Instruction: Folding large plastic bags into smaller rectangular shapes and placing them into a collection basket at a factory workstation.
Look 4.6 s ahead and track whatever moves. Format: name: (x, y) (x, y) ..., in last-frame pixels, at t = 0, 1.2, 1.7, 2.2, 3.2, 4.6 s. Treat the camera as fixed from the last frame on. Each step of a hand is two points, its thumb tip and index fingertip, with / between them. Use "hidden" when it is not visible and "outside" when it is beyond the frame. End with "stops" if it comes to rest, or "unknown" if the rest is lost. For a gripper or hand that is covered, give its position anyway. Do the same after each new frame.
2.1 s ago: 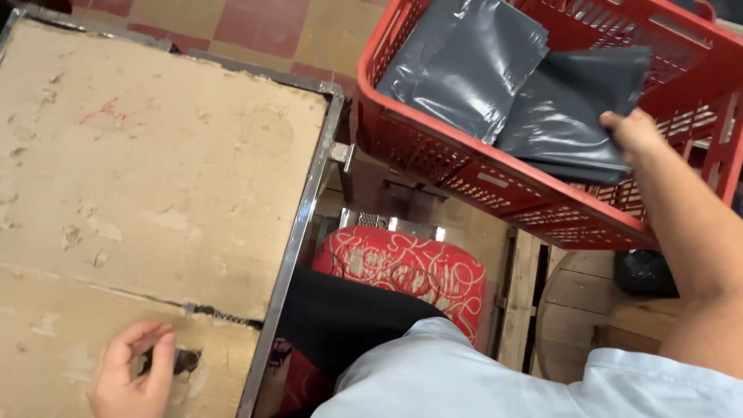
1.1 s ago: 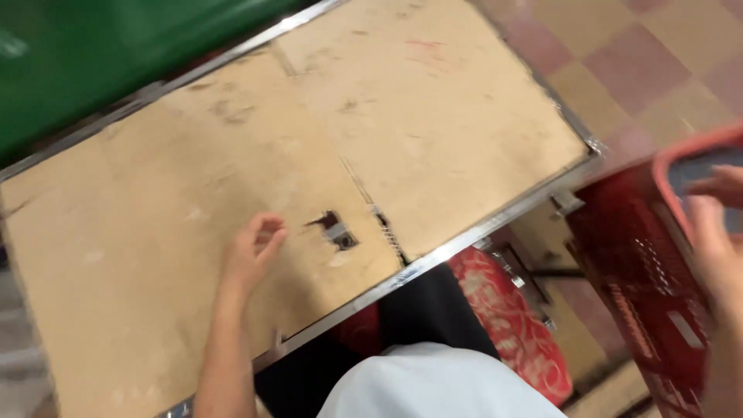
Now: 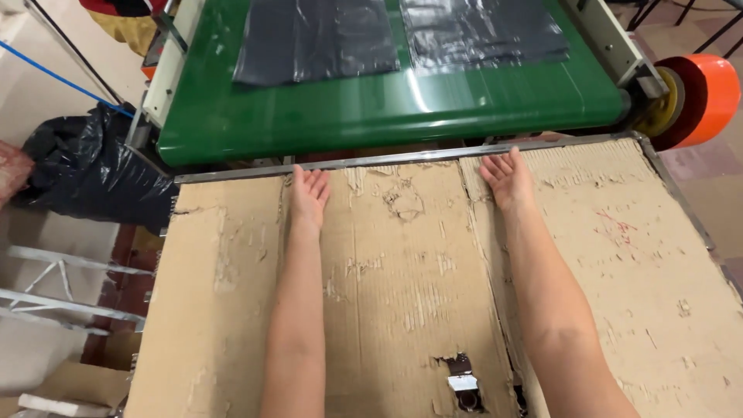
dark gray plastic bag: (316, 37) hidden (295, 333) (309, 295) (320, 318) (309, 400)
dark gray plastic bag: (483, 30) (563, 308) (563, 278) stops
right hand: (515, 146)/(503, 154) outside (384, 330)/(403, 298) (430, 348)/(429, 340) (371, 215)/(381, 186) (294, 352)/(312, 305)

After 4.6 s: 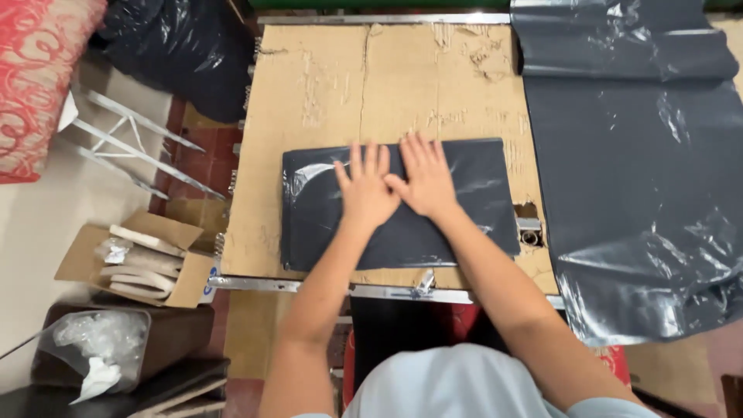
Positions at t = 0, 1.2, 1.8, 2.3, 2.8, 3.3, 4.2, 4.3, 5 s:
dark gray plastic bag: (398, 209) (425, 197) (377, 198) stops
dark gray plastic bag: (639, 163) (639, 163) (634, 185) (655, 202) (647, 224) (641, 222) (666, 217) (679, 213) (677, 244)
left hand: (396, 183)/(383, 148) (363, 196)/(352, 203) (571, 305)/(615, 259) (570, 296)/(621, 283) (607, 371)/(632, 313) (708, 363)/(687, 363) (615, 315)/(657, 304) (650, 309)/(680, 301) (675, 233)/(702, 224)
right hand: (384, 175)/(402, 138) (471, 222)/(460, 233) outside outside outside (714, 377)/(668, 339) (742, 340)/(716, 322) outside/(741, 326) outside

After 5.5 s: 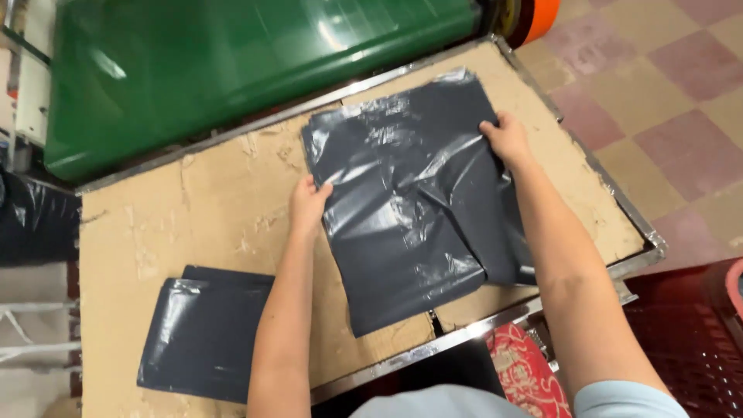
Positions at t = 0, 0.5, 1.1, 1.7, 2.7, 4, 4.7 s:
dark gray plastic bag: (416, 197) (419, 204) (423, 193) (413, 207) (435, 253) (465, 269) (506, 243)
left hand: (331, 185)/(314, 179) (362, 322)/(338, 303) (431, 258)/(419, 228) (462, 226)/(452, 194) (396, 217)/(375, 195) (479, 346)/(462, 341) (451, 215)/(428, 210)
right hand: (478, 124)/(483, 122) (553, 269)/(556, 244) (470, 237)/(465, 212) (454, 113)/(468, 100) (493, 223)/(476, 210) (466, 359)/(458, 332) (541, 286)/(540, 302)

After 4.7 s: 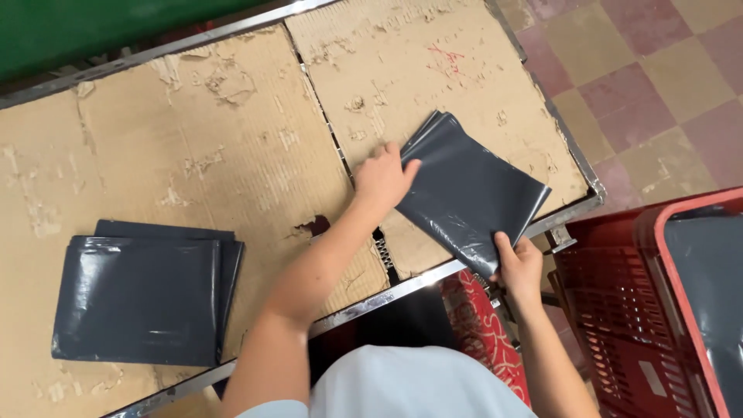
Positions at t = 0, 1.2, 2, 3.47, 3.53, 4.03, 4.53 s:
dark gray plastic bag: (146, 295) (153, 290) (141, 298) (646, 312) (740, 354) (721, 389) hidden
dark gray plastic bag: (470, 192) (214, 318) (138, 293) (674, 320) outside (738, 390) hidden
left hand: (417, 162)/(393, 157) (91, 285)/(69, 294) (64, 311)/(34, 315) (306, 283)/(300, 269) (305, 257)/(303, 250) (258, 169)/(255, 164) (149, 113)/(167, 119)
right hand: (500, 233)/(497, 248) (214, 323)/(215, 256) (189, 286)/(199, 253) outside outside outside (651, 273)/(644, 263)

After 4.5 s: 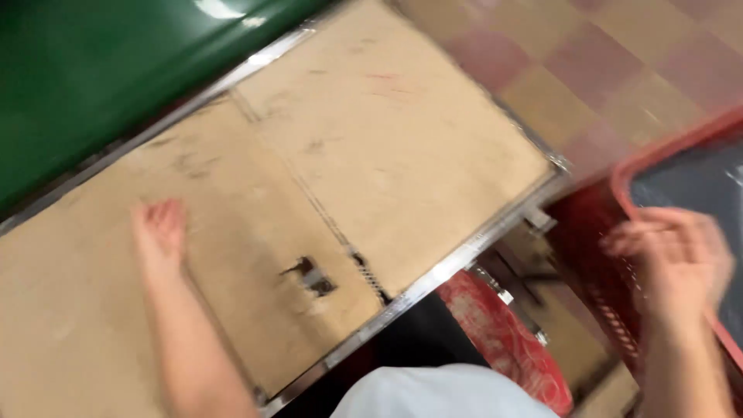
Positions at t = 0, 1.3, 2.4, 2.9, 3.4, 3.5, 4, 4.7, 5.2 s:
dark gray plastic bag: hidden (37, 414) (126, 354) (121, 353) (138, 415) (160, 406) (169, 404) outside (117, 308)
dark gray plastic bag: hidden (360, 164) (380, 171) stops
left hand: (139, 207)/(157, 207) outside (214, 373)/(164, 349) (264, 401)/(223, 360) outside outside outside outside outside
right hand: (641, 238)/(632, 229) (448, 248)/(443, 241) (191, 222)/(198, 222) (200, 217)/(205, 216) (266, 299)/(256, 280) (277, 345)/(263, 327) (338, 399)/(336, 369) (271, 340)/(254, 343) (233, 249)/(239, 238)

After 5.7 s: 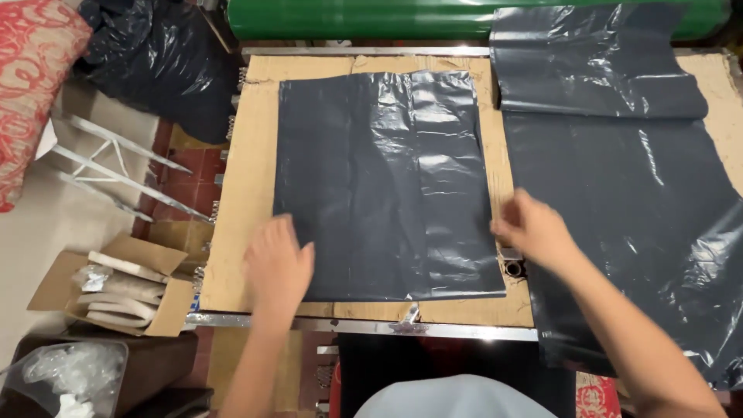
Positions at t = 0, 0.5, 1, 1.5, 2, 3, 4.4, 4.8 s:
dark gray plastic bag: (387, 188) (381, 187) (375, 234) (376, 239) (381, 239) (356, 237) (368, 256) (368, 256)
dark gray plastic bag: (627, 186) (627, 186) (627, 186) (627, 186) (627, 186) (627, 186) (609, 261) (603, 257)
left hand: (313, 246)/(292, 221) (407, 189)/(400, 161) (243, 162)/(292, 173) (389, 204)/(382, 177) (318, 306)/(302, 252) (304, 225)/(290, 232) outside/(605, 376) (645, 393)/(638, 390)
right hand: (491, 226)/(501, 210) (434, 103)/(451, 77) (461, 247)/(456, 246) (363, 212)/(371, 175) (430, 208)/(449, 173) (505, 280)/(496, 269) outside outside/(678, 395)

